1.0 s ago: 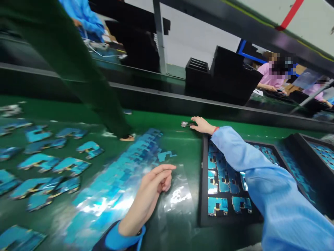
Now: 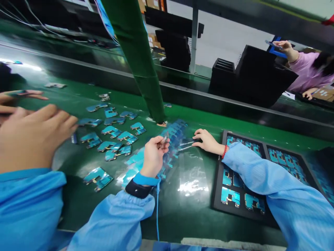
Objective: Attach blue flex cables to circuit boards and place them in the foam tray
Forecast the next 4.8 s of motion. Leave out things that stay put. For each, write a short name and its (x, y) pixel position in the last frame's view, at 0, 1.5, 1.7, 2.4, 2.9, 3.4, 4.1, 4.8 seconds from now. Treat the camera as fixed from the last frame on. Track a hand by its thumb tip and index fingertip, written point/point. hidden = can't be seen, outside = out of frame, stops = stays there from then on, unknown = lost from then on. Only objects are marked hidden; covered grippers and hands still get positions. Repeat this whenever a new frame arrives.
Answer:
circuit board with metal shields: (164, 140) (180, 161) (178, 172) (191, 174) (194, 164) (204, 158) (205, 154) (200, 151)
blue flex film piece: hidden hidden hidden (209, 160) (217, 159) (219, 156) (216, 164) (220, 162)
left hand: (166, 131)/(169, 135) (188, 139)/(189, 145) (195, 148)/(191, 158) (199, 158)/(196, 166) (196, 154)/(198, 158) (205, 159)/(200, 153) (201, 167)/(203, 157) (198, 150)/(196, 153)
right hand: (192, 145)/(193, 141) (207, 148)/(199, 148) (208, 156)/(194, 156) (218, 158)/(220, 161) (229, 154)/(230, 158) (230, 162)/(230, 163) (229, 163)/(230, 163) (232, 160)/(234, 161)

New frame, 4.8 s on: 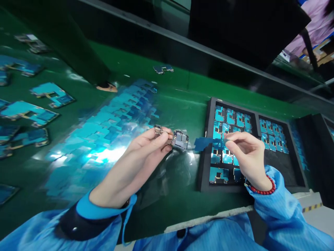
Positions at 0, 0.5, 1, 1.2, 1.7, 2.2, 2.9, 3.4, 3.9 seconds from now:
circuit board with metal shields: (173, 138) (171, 148) (177, 144) (181, 147) (195, 147) (198, 153) stops
blue flex film piece: (209, 144) (209, 144) (205, 147) (204, 146) (200, 151) (198, 152) stops
left hand: (173, 131)/(171, 134) (184, 141)/(184, 144) (187, 150)/(187, 137) (189, 154)/(188, 135) (193, 152)/(195, 141) (188, 152)/(195, 144) (192, 165)/(196, 147) (192, 162)/(195, 147) (194, 162)/(196, 146)
right hand: (225, 142)/(228, 142) (224, 143)/(227, 144) (222, 145)/(224, 145) (221, 145)/(223, 144) (215, 148)/(218, 147) (212, 150)/(214, 148) stops

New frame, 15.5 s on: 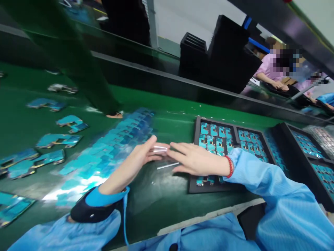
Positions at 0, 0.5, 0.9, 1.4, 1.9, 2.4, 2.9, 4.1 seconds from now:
black foam tray of boards: (232, 153) (229, 160) (242, 148) (243, 147) (235, 147) stops
clear sheet of blue films: (107, 155) (107, 155) (107, 155) (107, 155) (112, 156) (114, 159) (115, 159) (110, 159)
right hand: (169, 169)/(165, 151) (200, 199)/(208, 186) (227, 173)/(225, 162) (223, 170)/(223, 162) (185, 189)/(182, 171) (157, 179)/(156, 164) (151, 168)/(158, 151) (127, 154)/(128, 161)

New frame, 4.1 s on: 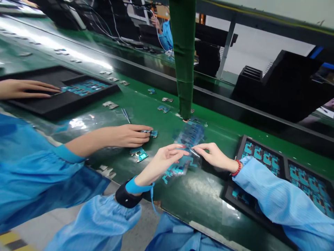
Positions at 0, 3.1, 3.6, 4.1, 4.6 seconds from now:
circuit board with metal shields: hidden (220, 123) (233, 157) (235, 170) (234, 172)
blue flex film piece: hidden (264, 179) (255, 173) (236, 172) (235, 172)
left hand: (187, 153)/(185, 148) (224, 121)/(223, 121) (235, 156)/(231, 154) (232, 175)/(236, 163) (229, 175)/(235, 164)
right hand: (194, 149)/(191, 153) (280, 190)/(279, 189) (269, 178)/(271, 180) (246, 172)/(248, 173) (244, 174)/(246, 173)

